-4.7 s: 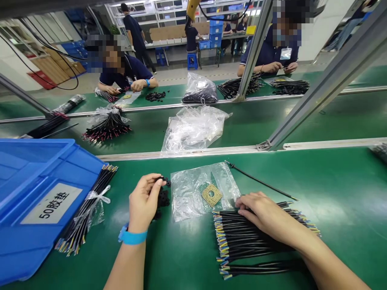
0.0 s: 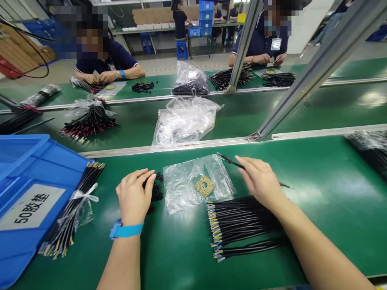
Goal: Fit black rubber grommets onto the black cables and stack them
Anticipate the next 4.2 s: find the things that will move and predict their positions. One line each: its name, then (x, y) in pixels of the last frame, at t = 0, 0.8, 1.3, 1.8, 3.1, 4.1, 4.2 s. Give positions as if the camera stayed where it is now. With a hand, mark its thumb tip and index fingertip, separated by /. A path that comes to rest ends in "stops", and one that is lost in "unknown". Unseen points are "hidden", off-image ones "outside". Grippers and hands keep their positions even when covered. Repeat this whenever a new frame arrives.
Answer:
black cable: hidden hidden (250, 193) (249, 193) (241, 213) (244, 222) (244, 222)
black rubber grommet: hidden (161, 173) (172, 179) (185, 187) (204, 208) (209, 214) (209, 214)
left hand: (151, 174)/(151, 171) (163, 175)/(161, 170) (178, 182)/(171, 173) (190, 187)/(186, 185) (206, 210)/(205, 204) (215, 215)/(210, 210) (215, 216)/(209, 211)
right hand: (241, 170)/(235, 163) (227, 200)/(227, 202) (224, 191)/(220, 190) (227, 189)/(218, 185) (221, 209)/(217, 204) (217, 214)/(213, 212) (217, 214)/(213, 213)

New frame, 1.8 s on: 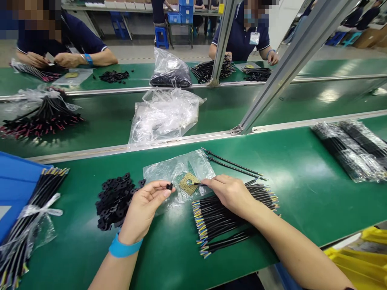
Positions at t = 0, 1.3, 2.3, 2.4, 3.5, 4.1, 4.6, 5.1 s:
black cable: (233, 186) (225, 207) (228, 216) (228, 216) (235, 170) stops
black rubber grommet: (169, 187) (189, 206) (194, 212) (194, 213) (211, 163) stops
black cable: hidden hidden hidden hidden hidden (233, 189) (231, 186) (225, 190)
black rubber grommet: hidden hidden hidden hidden (145, 181) (165, 200) (171, 190) (178, 190)
left hand: (172, 188)/(168, 185) (190, 209)/(188, 203) (198, 214)/(193, 210) (199, 215)/(192, 210) (148, 182)/(147, 180) (162, 201)/(166, 204) (170, 195)/(172, 189) (175, 194)/(166, 183)
right hand: (211, 185)/(202, 182) (204, 208)/(200, 203) (200, 213)/(197, 211) (200, 213)/(197, 213) (215, 200)/(215, 199) (209, 188)/(206, 188) (211, 184)/(208, 184) (206, 193)/(202, 191)

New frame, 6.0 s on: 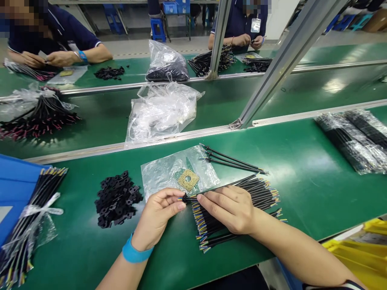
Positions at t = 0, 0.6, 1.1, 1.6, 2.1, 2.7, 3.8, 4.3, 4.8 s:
black cable: (223, 187) (231, 210) (234, 212) (228, 211) (233, 202) (246, 180) (237, 156) stops
black rubber grommet: (185, 198) (193, 213) (193, 210) (199, 210) (205, 201) (221, 177) (213, 151) stops
black cable: hidden hidden hidden hidden hidden hidden (232, 183) (233, 182) (223, 191)
black rubber grommet: hidden hidden hidden hidden hidden hidden (139, 181) (161, 183) (173, 191)
left hand: (187, 204)/(183, 195) (195, 216)/(195, 208) (192, 213)/(188, 184) (169, 216)/(148, 172) (90, 186)/(78, 176) (116, 176)/(113, 170) (143, 182)/(139, 177) (164, 188)/(160, 177) (176, 197)/(175, 184)
right hand: (208, 205)/(199, 199) (200, 207)/(200, 208) (200, 210)/(201, 212) (204, 210)/(202, 205) (211, 203)/(208, 200) (228, 175)/(221, 171) (208, 183)/(206, 184) (211, 182)/(207, 180) (209, 193)/(198, 190)

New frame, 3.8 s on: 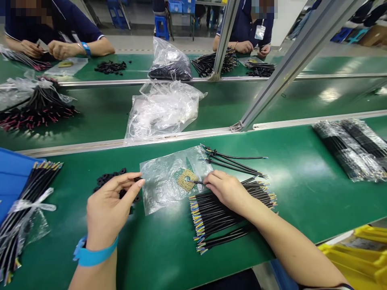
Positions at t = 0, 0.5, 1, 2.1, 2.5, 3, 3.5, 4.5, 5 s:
black cable: (231, 185) (232, 184) (223, 192) (231, 210) (229, 223) (231, 225) (231, 213) (235, 166) (235, 166)
black rubber grommet: (138, 179) (160, 182) (173, 191) (189, 211) (185, 221) (189, 222) (200, 208) (210, 158) (210, 158)
black rubber grommet: hidden hidden hidden hidden hidden hidden hidden (143, 187) (150, 183)
left hand: (143, 180)/(138, 175) (164, 187)/(160, 176) (176, 197)/(175, 184) (195, 223)/(191, 206) (192, 231)/(193, 214) (200, 231)/(198, 215) (149, 215)/(154, 178) (144, 190)/(138, 192) (154, 185)/(154, 177)
right hand: (208, 184)/(205, 185) (210, 183)/(206, 181) (209, 194)/(199, 190) (203, 216)/(196, 212) (198, 223)/(195, 225) (196, 223)/(196, 230) (204, 214)/(202, 209) (214, 195)/(214, 196) (209, 185)/(203, 183)

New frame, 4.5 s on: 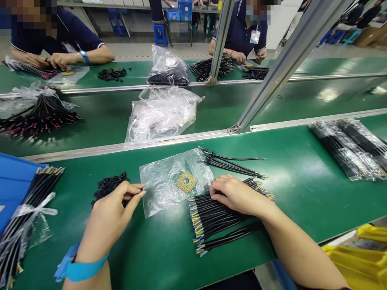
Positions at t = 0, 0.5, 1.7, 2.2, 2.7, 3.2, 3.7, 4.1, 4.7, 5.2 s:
black cable: hidden (230, 186) (220, 194) (223, 205) (227, 214) (232, 198) (233, 169) (233, 169) (233, 169) hidden
black rubber grommet: (143, 189) (149, 185) (171, 194) (182, 202) (190, 210) (200, 194) (208, 166) (208, 166) (208, 166) hidden
black rubber grommet: hidden hidden hidden hidden hidden hidden hidden (137, 187) (150, 193) (155, 188)
left hand: (143, 192)/(138, 194) (153, 187)/(153, 179) (176, 197)/(170, 192) (184, 206)/(181, 199) (192, 213)/(190, 210) (120, 181)/(119, 170) (133, 188)/(131, 186) (138, 189)/(135, 188) (155, 195)/(153, 188) (157, 192)/(154, 185)
right hand: (213, 197)/(213, 197) (208, 186)/(202, 185) (205, 194)/(195, 191) (202, 208)/(194, 202) (194, 212)/(192, 211) (207, 195)/(205, 192) (210, 192)/(207, 187) (209, 201)/(209, 200) (207, 198)/(207, 199) (204, 186)/(199, 188)

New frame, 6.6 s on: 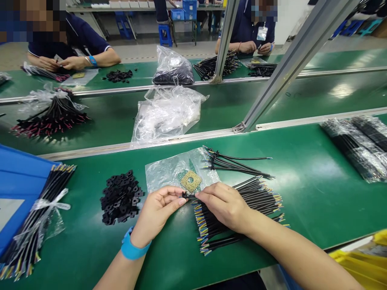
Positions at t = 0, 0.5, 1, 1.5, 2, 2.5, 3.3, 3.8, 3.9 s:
black cable: (225, 200) (229, 209) (229, 213) (248, 171) (240, 166) stops
black rubber grommet: (184, 195) (191, 205) (195, 209) (221, 174) (213, 165) stops
black cable: hidden hidden hidden hidden hidden (234, 189) (231, 188) (226, 196) (226, 196)
black rubber grommet: hidden hidden hidden hidden hidden (146, 181) (172, 186) (177, 190) (177, 191)
left hand: (186, 197)/(182, 192) (190, 207)/(189, 202) (197, 216)/(196, 204) (115, 177)/(115, 174) (140, 192)/(142, 192) (147, 184)/(144, 181) (175, 189)/(172, 186) (179, 190)/(177, 187) (180, 192)/(176, 188)
right hand: (205, 198)/(196, 195) (199, 207)/(196, 204) (198, 211)/(198, 211) (227, 175)/(220, 171) (212, 200)/(209, 196) (208, 188)/(206, 187) (212, 187)/(201, 183) (210, 197)/(198, 193) (210, 197)/(199, 193)

